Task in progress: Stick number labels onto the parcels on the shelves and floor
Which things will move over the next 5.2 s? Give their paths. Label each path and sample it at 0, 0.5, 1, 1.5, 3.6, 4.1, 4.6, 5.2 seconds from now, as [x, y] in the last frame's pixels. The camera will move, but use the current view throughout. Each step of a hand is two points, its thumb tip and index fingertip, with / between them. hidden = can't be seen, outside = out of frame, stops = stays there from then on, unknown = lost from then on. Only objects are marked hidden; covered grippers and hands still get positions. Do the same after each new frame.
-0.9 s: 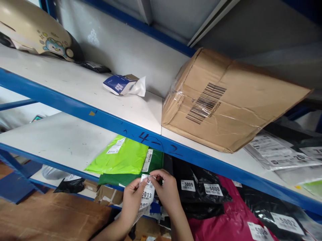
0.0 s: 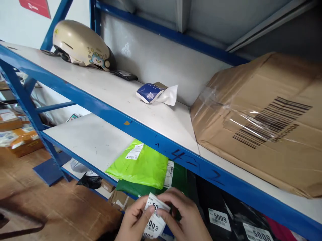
strip of number labels: [154, 220] [144, 201] [116, 206] [121, 176] hidden outside outside outside
lime green mailer bag: [141, 165] [141, 165] [141, 165] [141, 169] [141, 158] hidden hidden hidden
number label 5013: [156, 207] [147, 183] [152, 171] [152, 178] hidden hidden hidden hidden
left hand: [153, 206]/[157, 208] [145, 183]/[141, 195] [119, 203]/[120, 206] [138, 150]/[134, 150] unknown
right hand: [162, 206]/[158, 202] [152, 175]/[149, 178] [156, 165]/[153, 168] [155, 175]/[155, 169] unknown

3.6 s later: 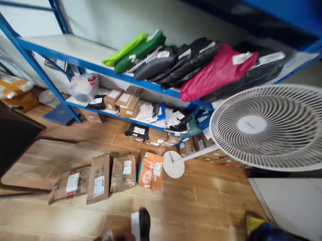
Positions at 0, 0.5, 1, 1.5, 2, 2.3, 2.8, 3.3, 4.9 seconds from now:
strip of number labels: hidden [132, 214] [129, 211] [126, 208] [123, 208] [117, 218] [111, 218] [100, 222] [94, 224]
number label 5003: hidden [143, 195] [151, 188] hidden hidden hidden [148, 187] stops
number label 5004: hidden hidden hidden [130, 198] [126, 196] [127, 191] stops
number label 5005: hidden hidden hidden hidden hidden hidden [112, 210] [100, 210] hidden

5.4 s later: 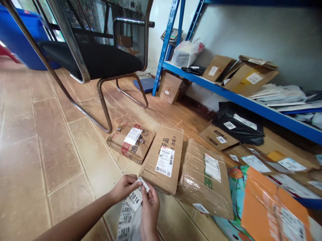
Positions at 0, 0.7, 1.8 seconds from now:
strip of number labels: [131, 211] [138, 206] [132, 217]
number label 5006: [143, 184] [149, 180] [133, 181]
left hand: [143, 182]/[134, 193] [143, 157]/[141, 153] [133, 182]/[130, 183]
right hand: [144, 187]/[144, 183] [152, 180]/[149, 178] [137, 179]/[136, 190]

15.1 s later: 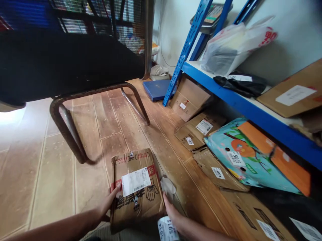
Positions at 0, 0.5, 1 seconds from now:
strip of number labels: hidden [170, 216] [199, 200]
flat brown box with red tape: [136, 187] [135, 177] [163, 158]
number label 5006: hidden [126, 207] [150, 182]
left hand: [118, 178]/[116, 183] [119, 178]/[125, 181] [148, 152]/[151, 155]

